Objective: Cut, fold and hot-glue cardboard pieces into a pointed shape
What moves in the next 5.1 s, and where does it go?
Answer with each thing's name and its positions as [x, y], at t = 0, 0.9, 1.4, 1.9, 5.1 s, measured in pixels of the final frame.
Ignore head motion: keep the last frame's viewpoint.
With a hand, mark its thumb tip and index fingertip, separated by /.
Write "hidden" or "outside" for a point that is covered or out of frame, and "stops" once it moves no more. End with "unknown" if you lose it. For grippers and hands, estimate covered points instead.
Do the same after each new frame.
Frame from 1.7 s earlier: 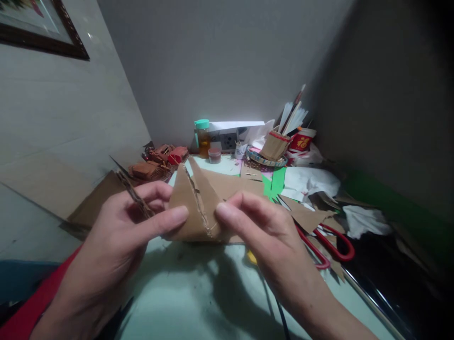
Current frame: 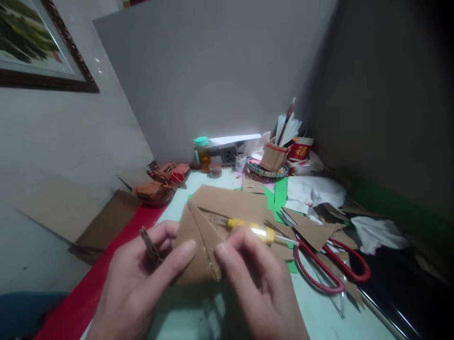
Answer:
folded pointed brown cardboard piece: [196, 247] [196, 249] [201, 255] [203, 256] [203, 262]
left hand: [199, 236]/[196, 233] [199, 227]/[191, 199] [203, 238]/[204, 206] [204, 236]/[196, 206] [220, 241]/[212, 219]
right hand: [221, 239]/[228, 272] [218, 241]/[226, 272] [221, 243]/[236, 279] [217, 242]/[237, 276] [224, 268]/[198, 268]

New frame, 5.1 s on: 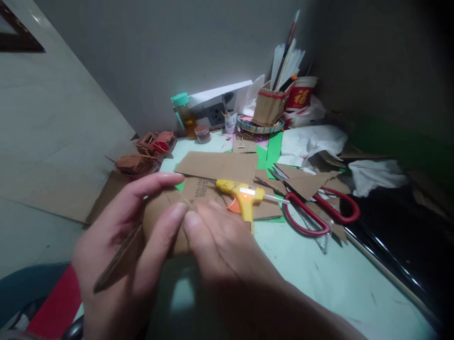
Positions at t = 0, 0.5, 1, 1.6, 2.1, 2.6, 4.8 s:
folded pointed brown cardboard piece: [169, 225] [164, 222] [168, 223] [162, 223] [158, 230] [161, 234] [159, 222]
left hand: [185, 199]/[179, 178] [172, 194]/[166, 172] [176, 196]/[169, 176] [159, 203]/[145, 162] [139, 190]/[138, 179] [146, 194]/[152, 196] [127, 167]/[128, 164]
right hand: [194, 227]/[172, 231] [172, 238]/[182, 239] [180, 239]/[190, 244] [175, 250]/[174, 236] [174, 256]/[173, 232] [169, 267]/[173, 246] [173, 243]/[173, 234]

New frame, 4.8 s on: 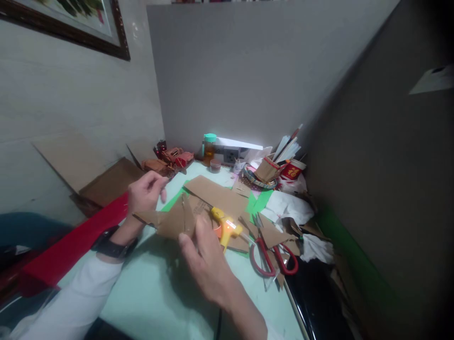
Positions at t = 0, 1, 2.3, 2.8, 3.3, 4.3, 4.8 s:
folded pointed brown cardboard piece: [177, 220] [171, 219] [168, 223] [165, 223] [165, 226] [165, 222] [167, 218]
left hand: [166, 178]/[165, 175] [170, 181]/[173, 183] [175, 197]/[179, 203] [173, 197]/[172, 202] [175, 205]/[168, 210] [151, 168]/[164, 174] [157, 176]/[158, 175]
right hand: [183, 234]/[180, 231] [178, 230]/[178, 233] [179, 234]/[181, 239] [176, 236]/[176, 236] [173, 238]/[173, 238] [173, 232]/[173, 235] [176, 229]/[176, 231]

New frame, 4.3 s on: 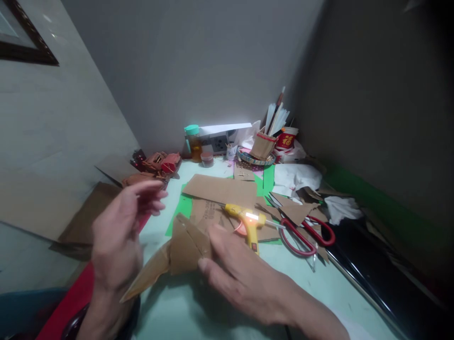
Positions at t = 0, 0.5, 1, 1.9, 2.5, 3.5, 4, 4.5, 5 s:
folded pointed brown cardboard piece: [183, 249] [184, 244] [183, 239] [192, 242] [193, 243] [197, 246] [201, 242] [196, 242] [199, 241]
left hand: [137, 187]/[158, 188] [150, 195]/[151, 194] [182, 237]/[171, 212] [190, 228]/[193, 211] [191, 231]/[191, 213] [197, 229]/[199, 215] [194, 226]/[195, 212] stops
right hand: [199, 258]/[200, 261] [201, 254]/[201, 254] [198, 254]/[198, 256] [208, 274]/[205, 260] [201, 249]/[205, 259] [199, 281]/[193, 219] [243, 205]/[237, 211] [216, 242]/[209, 251] [237, 218]/[263, 247]

